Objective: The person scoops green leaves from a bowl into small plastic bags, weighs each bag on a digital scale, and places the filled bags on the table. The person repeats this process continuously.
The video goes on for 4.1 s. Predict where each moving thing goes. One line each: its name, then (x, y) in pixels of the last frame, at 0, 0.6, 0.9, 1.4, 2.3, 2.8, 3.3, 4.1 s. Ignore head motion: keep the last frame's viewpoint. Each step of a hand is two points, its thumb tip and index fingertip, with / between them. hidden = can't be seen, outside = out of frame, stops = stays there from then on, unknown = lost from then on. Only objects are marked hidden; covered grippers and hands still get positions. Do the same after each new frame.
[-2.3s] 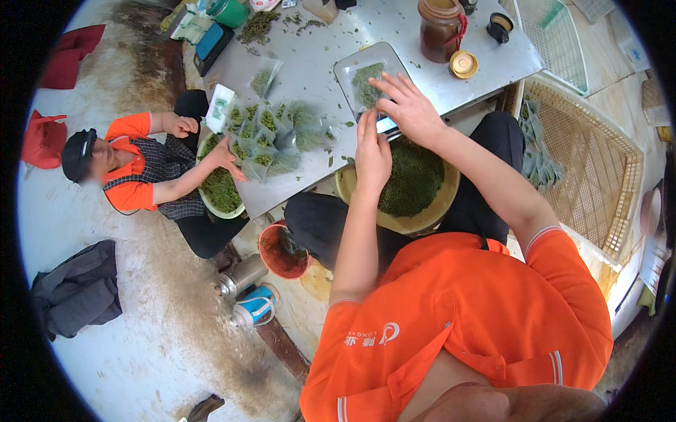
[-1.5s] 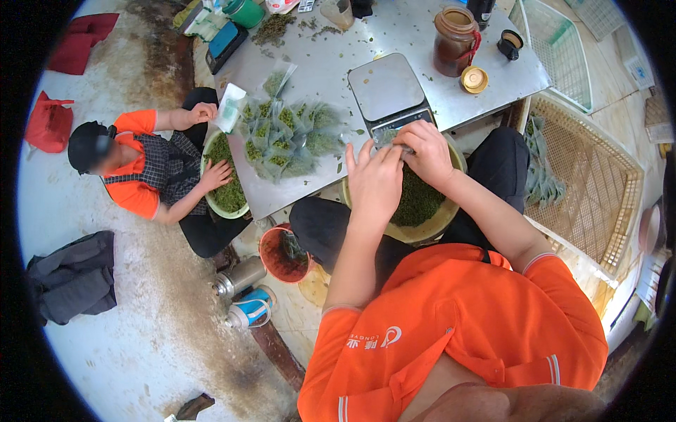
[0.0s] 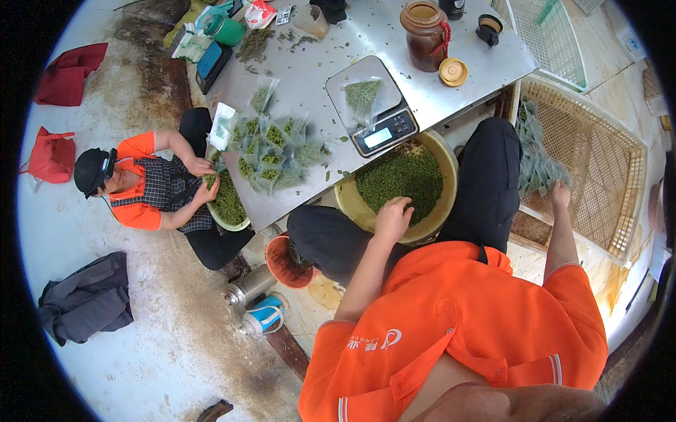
small clear bag of green leaves: (361, 98) (361, 98) (361, 98) (361, 98) (361, 98) (356, 115) (353, 135) (343, 136)
left hand: (411, 210)/(407, 205) (407, 212)/(406, 206) (369, 179)/(372, 171) (362, 158)/(360, 147) (374, 161)/(370, 147) (366, 138)/(362, 113) (359, 157)/(359, 143) (362, 155)/(360, 137)
right hand: (556, 177)/(560, 177) (482, 133)/(485, 125) (476, 134)/(477, 130) (476, 135)/(478, 132) (464, 134)/(465, 130) (380, 138)/(380, 127) (372, 145)/(366, 125) (370, 139)/(363, 126)

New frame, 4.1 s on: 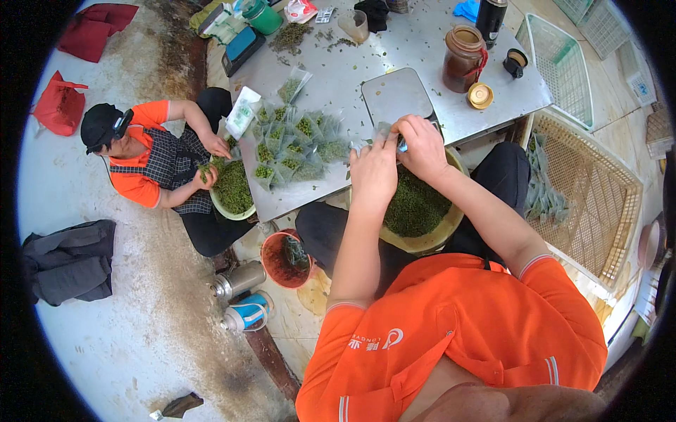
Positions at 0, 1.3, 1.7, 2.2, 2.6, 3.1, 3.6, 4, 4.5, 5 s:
small clear bag of green leaves: (384, 133) (576, 209) (560, 194) (560, 194) hidden hidden hidden hidden hidden hidden
small clear bag of green leaves: (334, 149) (334, 149) (334, 149) (334, 149) (386, 122) (391, 136) (397, 138) (393, 142) (510, 124) (566, 208)
small clear bag of green leaves: hidden hidden hidden hidden (336, 122) (336, 122) (336, 122) (330, 125) (395, 103) (399, 104)
left hand: (391, 157)/(391, 139) (403, 204)/(399, 193) (423, 227)/(417, 224) (416, 187)/(413, 179) (395, 143)/(392, 123) (395, 164)/(398, 144) (392, 161)/(391, 145) (339, 138)/(332, 129) (383, 136)/(389, 119) (414, 215)/(415, 205)
right hand: (400, 143)/(397, 130) (576, 212)/(578, 215) (565, 189)/(579, 190) (462, 145)/(462, 127) (410, 146)/(407, 136) (407, 152)/(400, 130) (407, 151)/(408, 144) (407, 149)/(403, 146) (525, 135)/(523, 127) (568, 206)/(570, 202)

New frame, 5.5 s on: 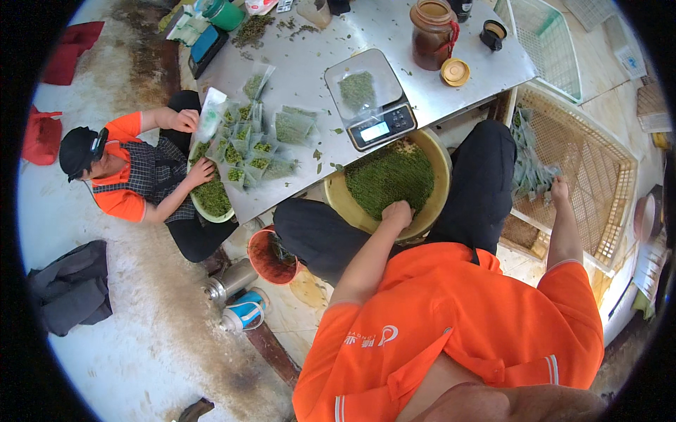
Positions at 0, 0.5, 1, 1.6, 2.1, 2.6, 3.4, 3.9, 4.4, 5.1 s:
small clear bag of green leaves: (357, 92) (357, 92) (357, 92) (357, 92) (357, 92) (357, 92) (358, 131) (361, 135) (428, 99) (519, 139)
small clear bag of green leaves: (293, 128) (293, 128) (293, 128) (293, 128) (293, 128) (293, 128) (293, 128) (293, 128) (307, 89) (357, 94)
left hand: (411, 213)/(402, 210) (402, 211)/(402, 205) (355, 145)/(351, 133) (369, 186)/(368, 182) (352, 141)/(348, 132) (385, 192)/(380, 179) (357, 149)/(359, 130) (349, 161)/(345, 142) (319, 124)/(303, 99) (380, 212)/(379, 208)
right hand: (550, 176)/(553, 173) (498, 135)/(502, 123) (463, 136)/(463, 132) (460, 138)/(461, 134) (459, 138)/(460, 134) (455, 137)/(455, 131) (372, 143)/(369, 121) (373, 142)/(368, 137) (453, 110)/(451, 107) (527, 137)/(528, 133)

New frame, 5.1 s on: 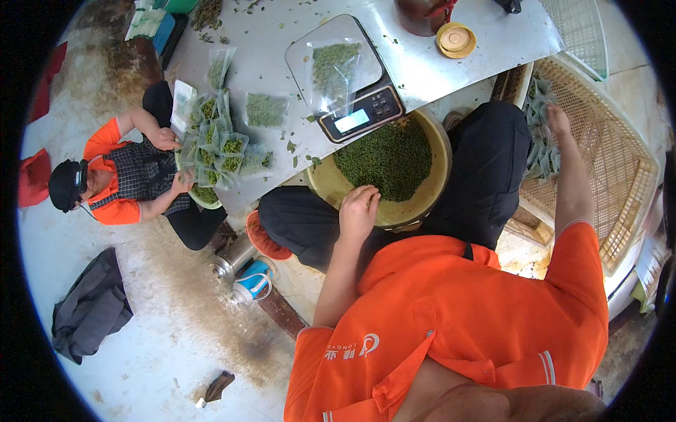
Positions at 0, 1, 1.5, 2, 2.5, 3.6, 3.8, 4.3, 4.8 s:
handful of green leaves: hidden hidden hidden hidden hidden hidden hidden (368, 188) (351, 175)
left hand: (376, 193)/(375, 189) (378, 161)/(376, 162) (373, 182)/(375, 181) (331, 178)/(333, 176) (269, 241)/(271, 239) (343, 181)/(335, 174) (368, 153)/(358, 147) (356, 179)/(362, 173) (339, 163)/(346, 150)
right hand: (551, 107)/(553, 101) (456, 160)/(456, 151) (383, 182)/(381, 176) (357, 147)/(351, 143) (348, 108)/(353, 113) (460, 106)/(464, 99) (487, 121)/(489, 119) (479, 122)/(482, 124) (480, 122)/(483, 124)

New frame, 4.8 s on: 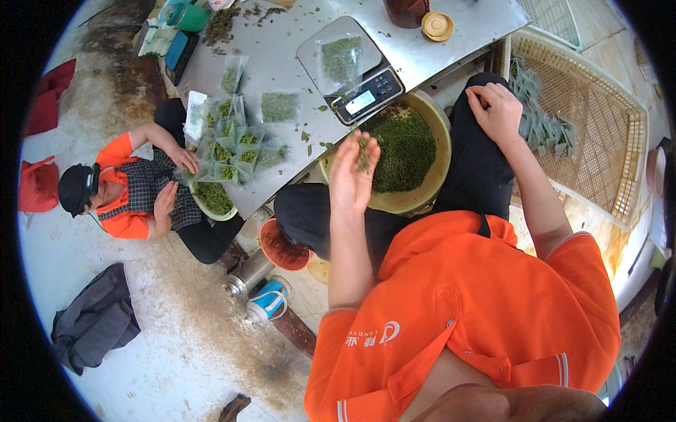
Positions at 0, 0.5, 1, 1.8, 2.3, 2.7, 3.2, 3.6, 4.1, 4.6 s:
small clear bag of green leaves: (340, 60) (340, 60) (340, 60) (340, 60) (340, 60) (340, 60) (340, 60) (340, 60) (365, 146) (389, 156)
handful of green leaves: (363, 154) (334, 101) (344, 99) (342, 93) (342, 93) (344, 92) hidden hidden hidden hidden
left hand: (352, 142)/(357, 132) (341, 100)/(332, 92) (342, 116)/(326, 106) (343, 111)/(335, 97) (362, 122)/(352, 119) (348, 100)/(339, 105) (352, 104)/(334, 93) (351, 125)/(341, 105) (375, 166)/(375, 149) (387, 176)/(387, 161)
right hand: (472, 93)/(475, 95) (472, 93)/(475, 95) (474, 94)/(476, 96) (473, 94)/(476, 96) (473, 93)/(476, 95) (472, 94)/(476, 95) (438, 109)/(440, 107) (384, 81)/(374, 63) (391, 165)/(390, 160) (411, 158)/(409, 155)

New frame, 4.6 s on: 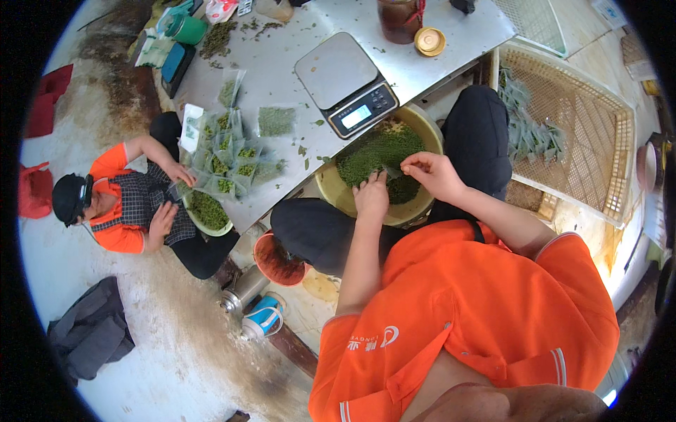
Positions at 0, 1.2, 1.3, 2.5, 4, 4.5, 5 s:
small clear bag of green leaves: (384, 169) (385, 177) (386, 176) (380, 182) (540, 96) (524, 91) hidden
left hand: (382, 189)/(382, 174) (386, 193)/(380, 177) (386, 193)/(380, 177) (383, 193)/(382, 184) (394, 196)/(391, 188) (387, 183)/(383, 177) (389, 167)/(386, 165)
right hand: (406, 170)/(404, 167) (433, 92)/(430, 90) (430, 93)/(429, 90) (390, 182)/(383, 174) (542, 91)/(542, 86) (530, 87)/(535, 74) (466, 97)/(464, 93)

